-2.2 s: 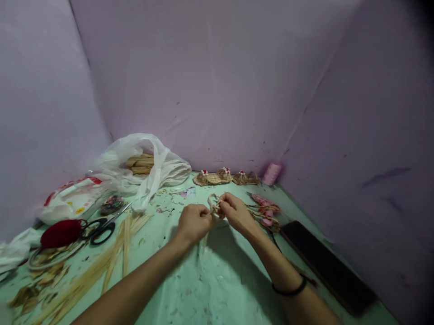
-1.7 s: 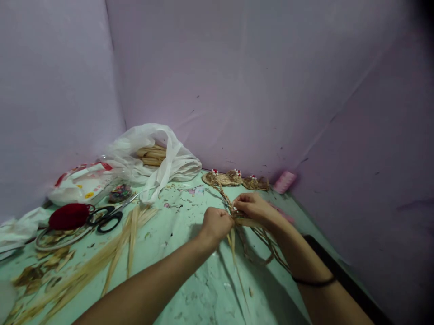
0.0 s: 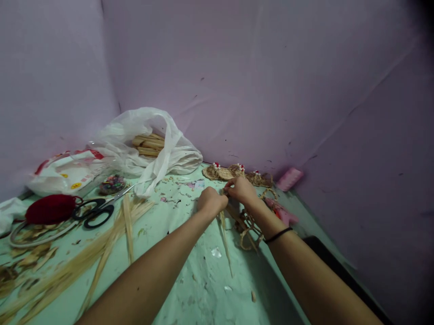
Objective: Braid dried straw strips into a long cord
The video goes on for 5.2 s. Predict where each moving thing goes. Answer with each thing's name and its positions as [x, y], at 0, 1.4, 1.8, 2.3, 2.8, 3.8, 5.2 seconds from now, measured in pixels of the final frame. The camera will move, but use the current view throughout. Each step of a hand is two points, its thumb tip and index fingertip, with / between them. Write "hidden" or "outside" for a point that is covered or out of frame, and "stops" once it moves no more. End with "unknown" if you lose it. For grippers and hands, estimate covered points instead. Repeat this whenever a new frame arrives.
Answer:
braided straw cord: [243, 224] [241, 229] [240, 231] [231, 234] [232, 223] [243, 242] [246, 246]
left hand: [222, 201]/[218, 199] [221, 207]/[220, 209] [217, 208]/[218, 211] [219, 207]/[219, 209] [220, 207]/[220, 208] [222, 204]/[221, 203] unknown
right hand: [228, 190]/[226, 189] [225, 190]/[226, 194] [232, 199]/[226, 194] [233, 210]/[234, 212] [240, 224]/[238, 226] [226, 202]/[226, 204] [227, 210]/[225, 209]

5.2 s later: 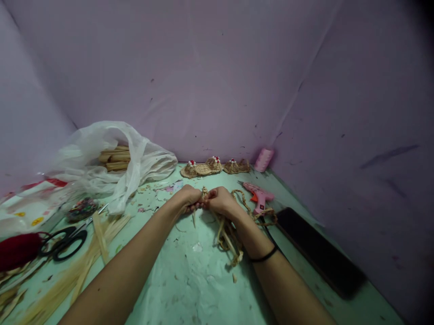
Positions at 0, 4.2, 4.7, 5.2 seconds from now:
short dried straw strip: [101, 238] [107, 242] [235, 223] [218, 223]
right hand: [206, 205]/[204, 205] [80, 223]/[95, 219] [215, 195]/[218, 199] [206, 205]/[203, 208]

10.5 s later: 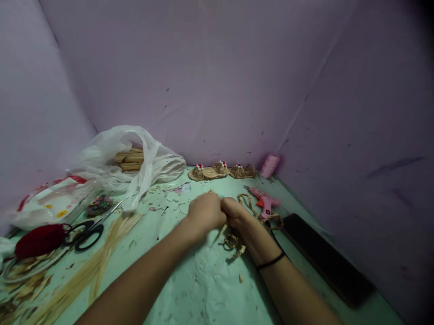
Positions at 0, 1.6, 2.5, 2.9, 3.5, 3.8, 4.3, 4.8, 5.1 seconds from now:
braided straw cord: [233, 241] [236, 238] [229, 239] [233, 242] [237, 237] [238, 240] [241, 234] [233, 211] [228, 201]
right hand: [213, 207]/[214, 207] [213, 204]/[212, 204] [213, 211]/[214, 211] [214, 211]/[214, 212] [213, 211]/[212, 213] [215, 214]/[217, 218] [223, 214]/[223, 215] [244, 221]/[243, 215] [241, 198]/[240, 191]

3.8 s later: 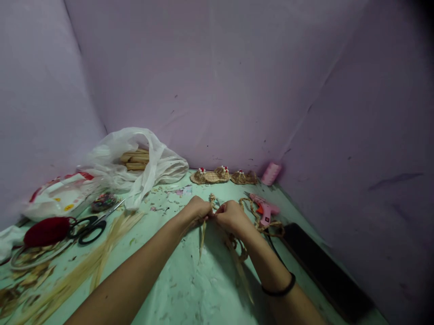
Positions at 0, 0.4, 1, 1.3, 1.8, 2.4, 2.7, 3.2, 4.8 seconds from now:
braided straw cord: [236, 246] [239, 239] [233, 216] [228, 205] [222, 210] [241, 208] [241, 209] [243, 210] [245, 198]
left hand: [211, 215]/[209, 215] [208, 213]/[203, 213] [208, 215]/[201, 215] [205, 216]/[201, 216] [207, 215]/[203, 216] [206, 215]/[202, 217] [202, 217]/[201, 218] [213, 224]/[210, 224] [208, 215]/[201, 215]
right hand: [215, 218]/[217, 222] [222, 218]/[223, 219] [243, 226]/[242, 220] [241, 204]/[240, 196] [226, 197]/[222, 193] [207, 215]/[207, 218] [209, 217]/[211, 219] [211, 218]/[211, 217] unknown

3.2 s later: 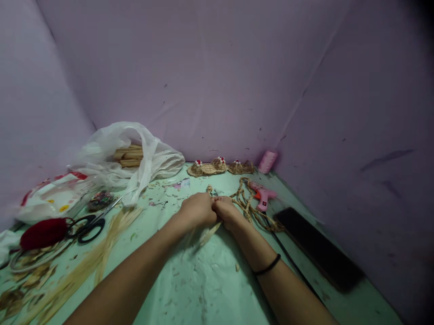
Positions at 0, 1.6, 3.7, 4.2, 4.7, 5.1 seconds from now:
braided straw cord: [240, 199] [242, 187] hidden hidden [216, 201] [241, 185]
long dried straw strip: hidden hidden [115, 255] [114, 217] [230, 216] [233, 221]
left hand: [212, 214]/[209, 214] [206, 206]/[200, 206] unknown

